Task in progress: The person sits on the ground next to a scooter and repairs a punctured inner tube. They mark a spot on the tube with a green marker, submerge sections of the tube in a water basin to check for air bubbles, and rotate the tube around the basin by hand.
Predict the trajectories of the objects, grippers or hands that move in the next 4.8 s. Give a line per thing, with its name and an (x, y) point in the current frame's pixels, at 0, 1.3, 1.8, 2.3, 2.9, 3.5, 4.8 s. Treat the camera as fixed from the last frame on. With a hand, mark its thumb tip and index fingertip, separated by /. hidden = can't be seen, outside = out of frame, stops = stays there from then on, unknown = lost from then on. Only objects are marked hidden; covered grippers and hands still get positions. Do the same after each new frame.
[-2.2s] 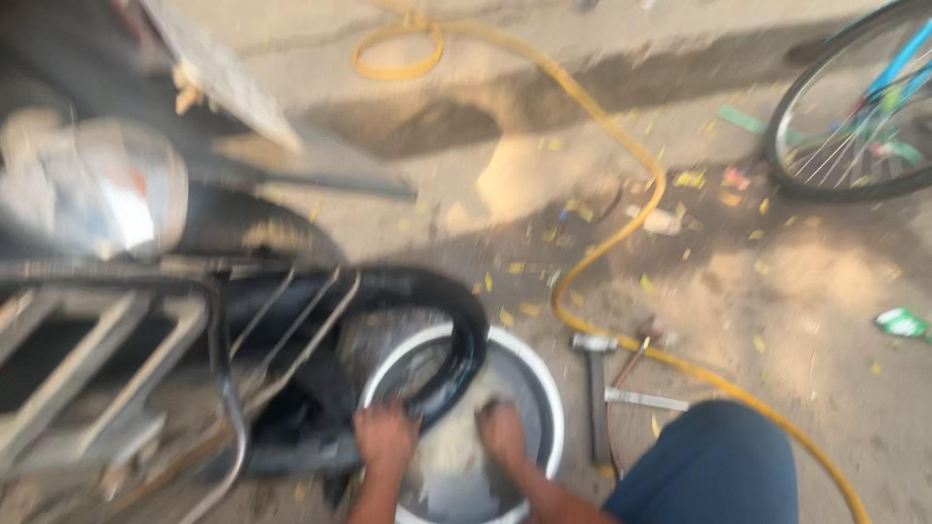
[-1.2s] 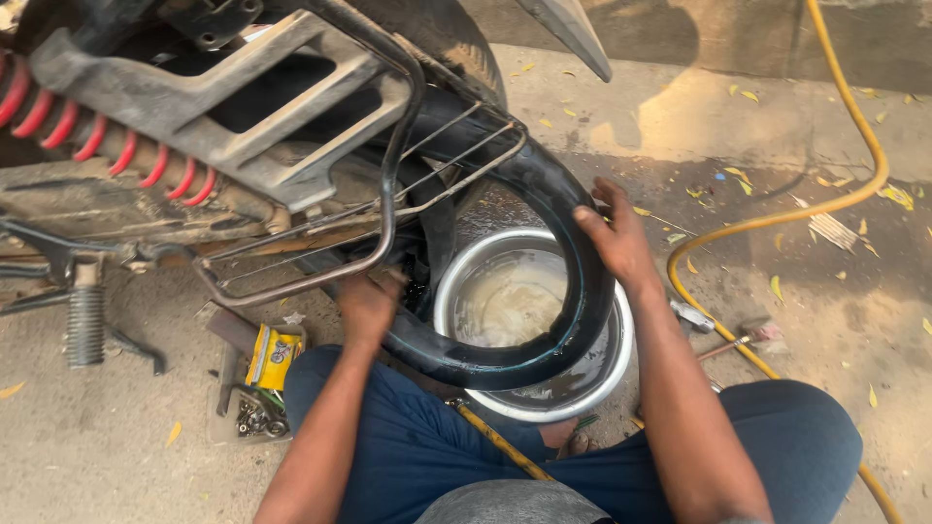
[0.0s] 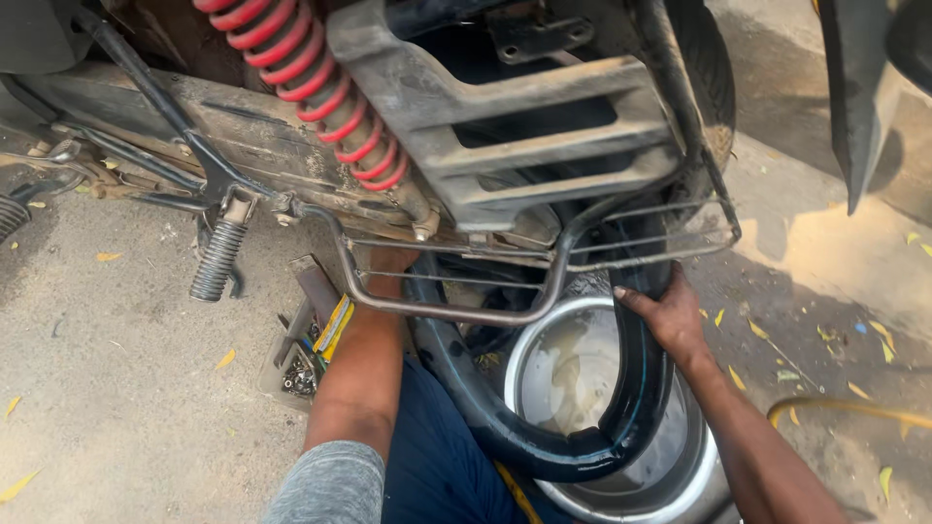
black rubber inner tube: (604, 444) (609, 411) (611, 393) (606, 383) (604, 384) (603, 384) (593, 494)
left hand: (437, 213)/(414, 191) (549, 402)/(540, 372) (583, 400)/(567, 346) (568, 373)/(563, 335) (560, 367)/(556, 340) (562, 367)/(558, 341) (438, 293)/(429, 306)
right hand: (618, 288)/(650, 257) (675, 451)/(671, 396) (662, 413)/(656, 377) (650, 388)/(641, 364) (645, 393)/(642, 369) (646, 396)/(641, 370) (645, 479)/(655, 437)

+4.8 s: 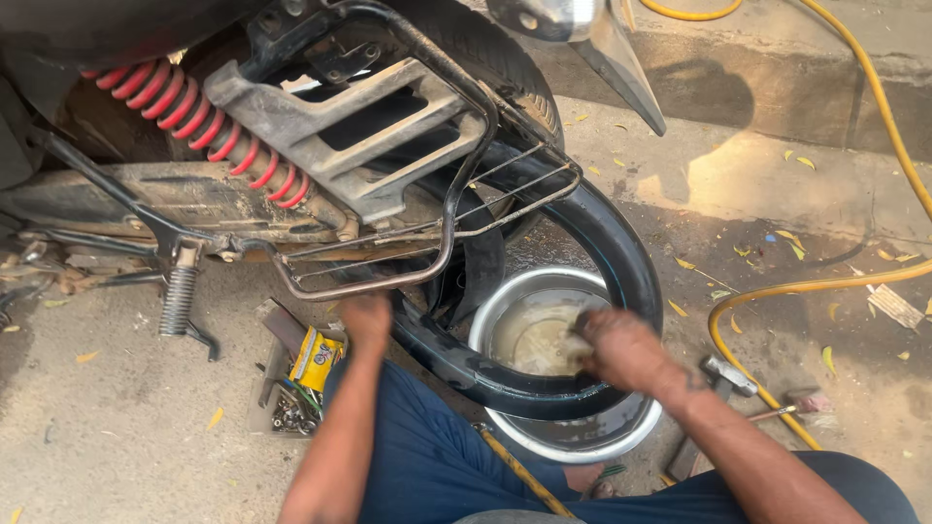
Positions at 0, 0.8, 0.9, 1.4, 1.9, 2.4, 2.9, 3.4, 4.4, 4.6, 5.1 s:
black rubber inner tube: (546, 396) (547, 349) (542, 335) (585, 352) (548, 363) (572, 326) (535, 384) (561, 328) (545, 326) stops
left hand: (383, 275)/(380, 292) (365, 212)/(348, 195) (374, 213)/(356, 195) (390, 270)/(366, 260) (354, 212)/(336, 194) (387, 238)/(344, 221) (401, 287)/(359, 294) (533, 345)/(505, 329) (518, 344)/(505, 332) (515, 345)/(505, 333) (510, 336)/(501, 331)
right hand: (575, 363)/(577, 330) (538, 230)/(552, 209) (536, 211)/(551, 184) (566, 239)/(601, 181) (537, 256)/(565, 224) (546, 193)/(568, 145) (595, 385)/(588, 338) (613, 333)/(593, 285) (568, 305)/(561, 293) stops

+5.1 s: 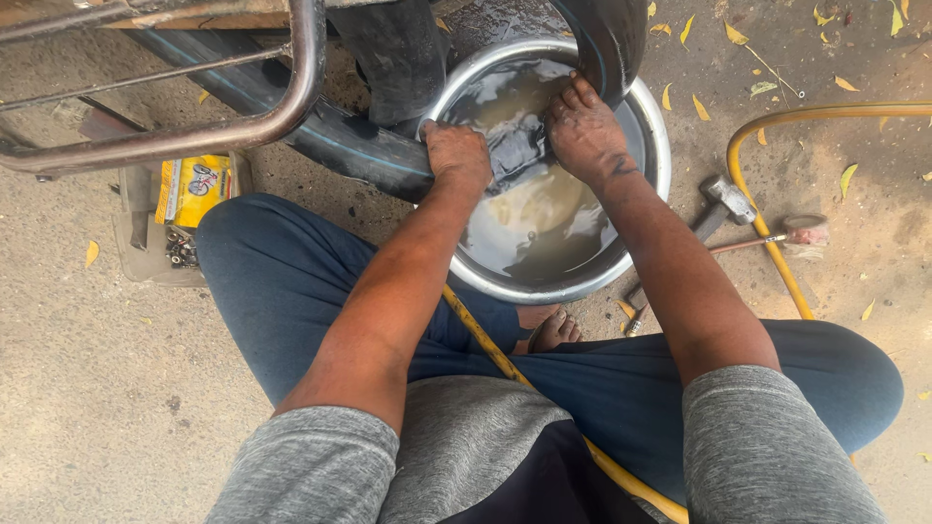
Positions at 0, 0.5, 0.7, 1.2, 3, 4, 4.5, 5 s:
black rubber inner tube: (517, 153) (518, 154) (518, 155) (517, 152) outside (491, 217) (470, 197) (487, 173)
right hand: (555, 127)/(551, 108) (554, 126)/(551, 105) (556, 129)/(552, 107) (546, 122)/(541, 98) (530, 86)/outside (488, 32)/outside (567, 187)/(558, 118) (564, 145)/(556, 95)

